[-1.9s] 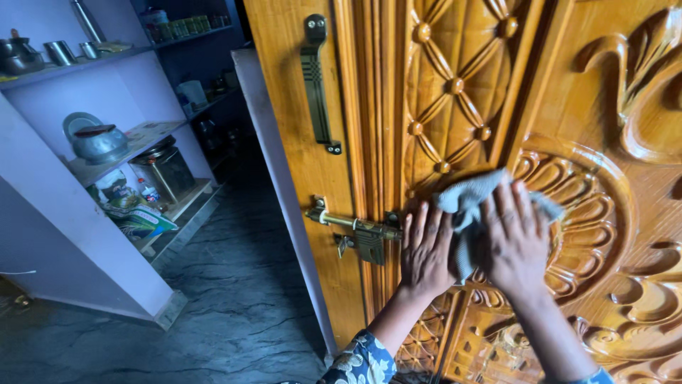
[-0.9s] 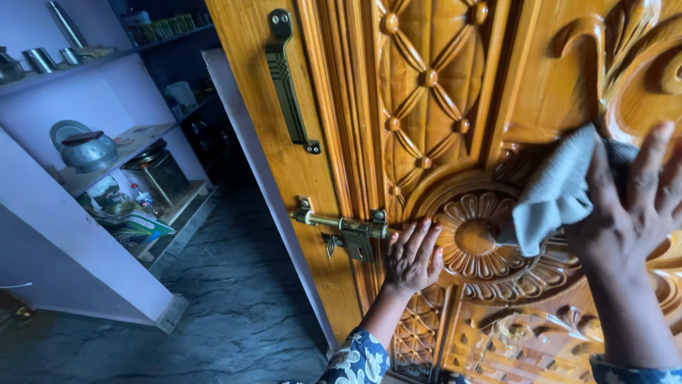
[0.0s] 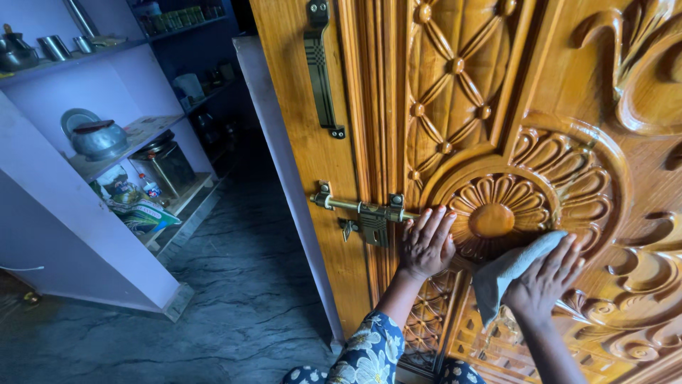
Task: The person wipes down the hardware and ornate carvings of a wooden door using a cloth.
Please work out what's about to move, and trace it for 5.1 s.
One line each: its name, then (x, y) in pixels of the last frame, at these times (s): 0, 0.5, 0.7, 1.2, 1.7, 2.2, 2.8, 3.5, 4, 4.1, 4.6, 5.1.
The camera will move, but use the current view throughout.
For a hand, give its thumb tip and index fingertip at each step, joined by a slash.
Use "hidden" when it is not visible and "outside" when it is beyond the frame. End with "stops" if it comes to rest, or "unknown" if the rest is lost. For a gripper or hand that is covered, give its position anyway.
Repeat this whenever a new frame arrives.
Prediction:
grey-blue cleaning cloth: (514, 271) (521, 255) (519, 257) (513, 261) (510, 261) (501, 267) (494, 267) (479, 183) (460, 280) (457, 288) (442, 291) (435, 284)
left hand: (450, 235)/(452, 214) (443, 237)/(450, 219) (445, 237)/(450, 218) (446, 238)/(451, 217) (445, 240)/(451, 221) (445, 240)/(452, 221) (448, 242)/(454, 222) (486, 247)/(464, 197) (463, 323)/(447, 282) (458, 331)/(443, 291) (448, 334)/(428, 291) (419, 306)/(412, 279)
right hand: (521, 261)/(552, 239) (529, 239)/(564, 217) (525, 243)/(561, 222) (518, 247)/(553, 226) (515, 252)/(547, 230) (506, 256)/(534, 234) (500, 259)/(514, 238) (470, 205)/(475, 183) (453, 299)/(456, 278) (448, 310)/(452, 287) (451, 314)/(445, 291) (424, 298)/(410, 275)

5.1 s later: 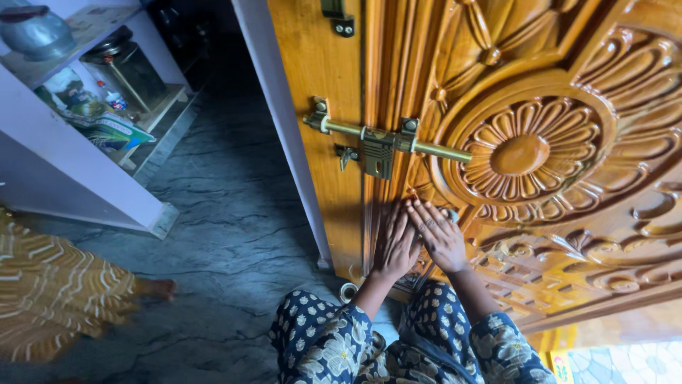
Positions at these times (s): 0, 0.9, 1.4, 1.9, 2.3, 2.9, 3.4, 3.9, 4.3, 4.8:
grey-blue cleaning cloth: (439, 217) (554, 237) (508, 234) (503, 250) (585, 230) (614, 252) outside (617, 254) (610, 167) (547, 229)
left hand: (418, 238)/(414, 210) (503, 240)/(515, 230) (471, 253)/(486, 238) (478, 277)/(487, 252) (544, 259)/(566, 225) (563, 283)/(590, 242) (595, 260)/(629, 220) (579, 282)/(604, 241) (582, 214)/(560, 161) (530, 261)/(532, 222)
right hand: (425, 230)/(413, 207) (559, 244)/(569, 236) (499, 244)/(502, 230) (503, 262)/(502, 250) (571, 238)/(581, 228) (619, 268)/(637, 257) (645, 231)/outside (614, 274)/(635, 264) (601, 195)/(635, 188) (533, 245)/(544, 235)

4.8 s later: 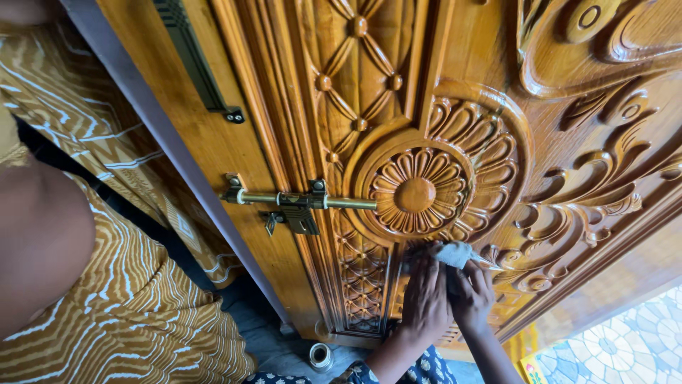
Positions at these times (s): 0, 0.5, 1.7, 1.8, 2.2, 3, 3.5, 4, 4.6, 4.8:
grey-blue cleaning cloth: (456, 257) (445, 169) (414, 156) (415, 179) (412, 251) (371, 238) (430, 264) (445, 130) (496, 230) (472, 253)
left hand: (450, 289)/(442, 254) (450, 223)/(442, 176) (420, 206)/(403, 162) (424, 226)/(406, 184) (424, 293)/(404, 255) (392, 273)/(370, 245) (424, 298)/(403, 259) (394, 251)/(387, 222) (397, 256)/(388, 224) (401, 260)/(387, 224)
right hand: (451, 274)/(455, 263) (447, 190)/(455, 166) (418, 181)/(417, 157) (420, 203)/(418, 181) (423, 276)/(418, 256) (384, 263)/(377, 242) (447, 267)/(445, 253) (463, 126)/(457, 111) (494, 223)/(509, 212) (473, 249)/(487, 237)

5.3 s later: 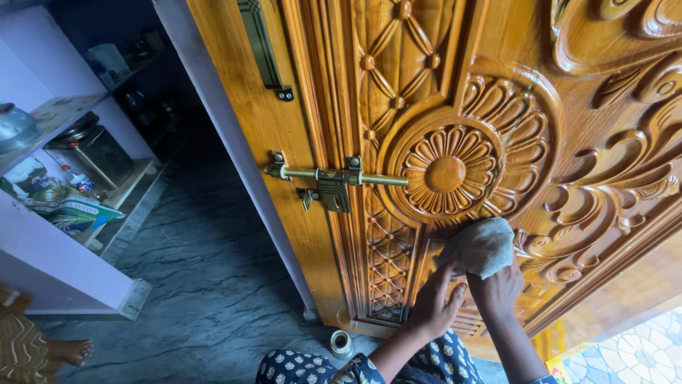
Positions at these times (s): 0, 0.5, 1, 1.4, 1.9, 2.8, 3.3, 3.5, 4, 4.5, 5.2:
grey-blue cleaning cloth: (480, 247) (401, 224) (375, 203) (377, 222) (375, 229) (370, 265) (358, 249) (353, 216) (352, 248) (383, 224) (376, 256)
left hand: (463, 286)/(453, 252) (398, 243)/(381, 226) (373, 219)/(364, 206) (372, 231)/(363, 217) (370, 236)/(358, 223) (360, 276)/(354, 259) (354, 265)/(346, 254) (344, 238)/(333, 223) (353, 272)/(339, 250) (385, 261)/(371, 232) (396, 283)/(385, 257)
right hand: (470, 261)/(474, 247) (401, 246)/(413, 225) (379, 230)/(378, 203) (384, 247)/(378, 222) (380, 254)/(377, 229) (378, 287)/(372, 265) (365, 269)/(361, 250) (359, 244)/(353, 226) (359, 273)/(354, 258) (388, 254)/(389, 240) (396, 284)/(394, 268)

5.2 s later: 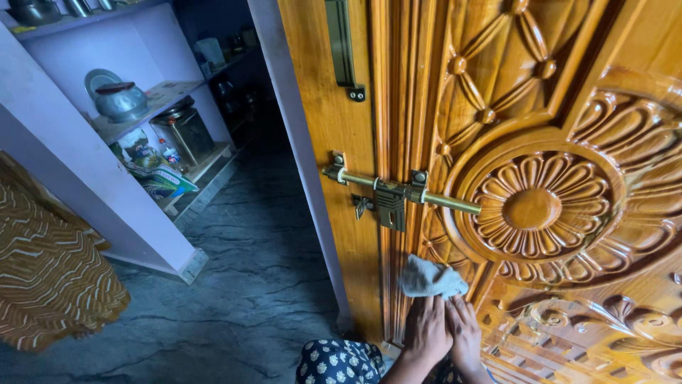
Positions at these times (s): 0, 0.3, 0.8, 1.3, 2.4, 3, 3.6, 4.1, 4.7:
grey-blue cleaning cloth: (430, 279) (427, 294) (437, 254) (421, 247) (438, 236) (445, 287) (446, 281) (426, 266) (400, 266)
left hand: (449, 315)/(441, 283) (438, 335)/(434, 298) (438, 276)/(432, 257) (430, 271)/(423, 244) (448, 264)/(428, 222) (462, 316)/(459, 277) (449, 310)/(440, 272) (429, 291)/(419, 260) (403, 288)/(384, 256)
right hand: (448, 317)/(449, 298) (442, 329)/(439, 313) (448, 289)/(452, 274) (433, 279)/(436, 256) (451, 266)/(458, 243) (466, 323)/(470, 298) (454, 318)/(463, 294) (431, 297)/(433, 275) (411, 306)/(411, 278)

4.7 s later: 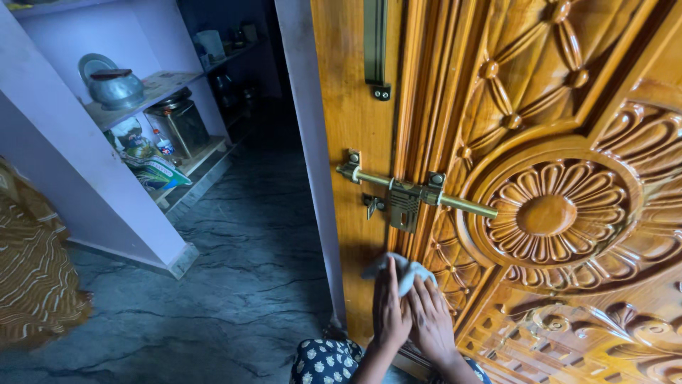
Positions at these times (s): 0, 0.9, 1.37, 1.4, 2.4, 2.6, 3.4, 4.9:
grey-blue cleaning cloth: (403, 272) (380, 282) (382, 275) (381, 271) (369, 295) (373, 280) (355, 162) (417, 191)
left hand: (406, 294)/(387, 262) (382, 286)/(358, 266) (365, 274)/(365, 257) (362, 274)/(365, 258) (405, 304)/(373, 285) (413, 289)/(377, 269) (348, 152)/(339, 140) (376, 186)/(368, 163)
right hand: (413, 312)/(413, 284) (386, 316)/(384, 288) (366, 317)/(367, 290) (364, 316)/(364, 289) (493, 238)/(521, 214) (492, 241)/(516, 215) (500, 240)/(526, 214) (395, 203)/(382, 169)

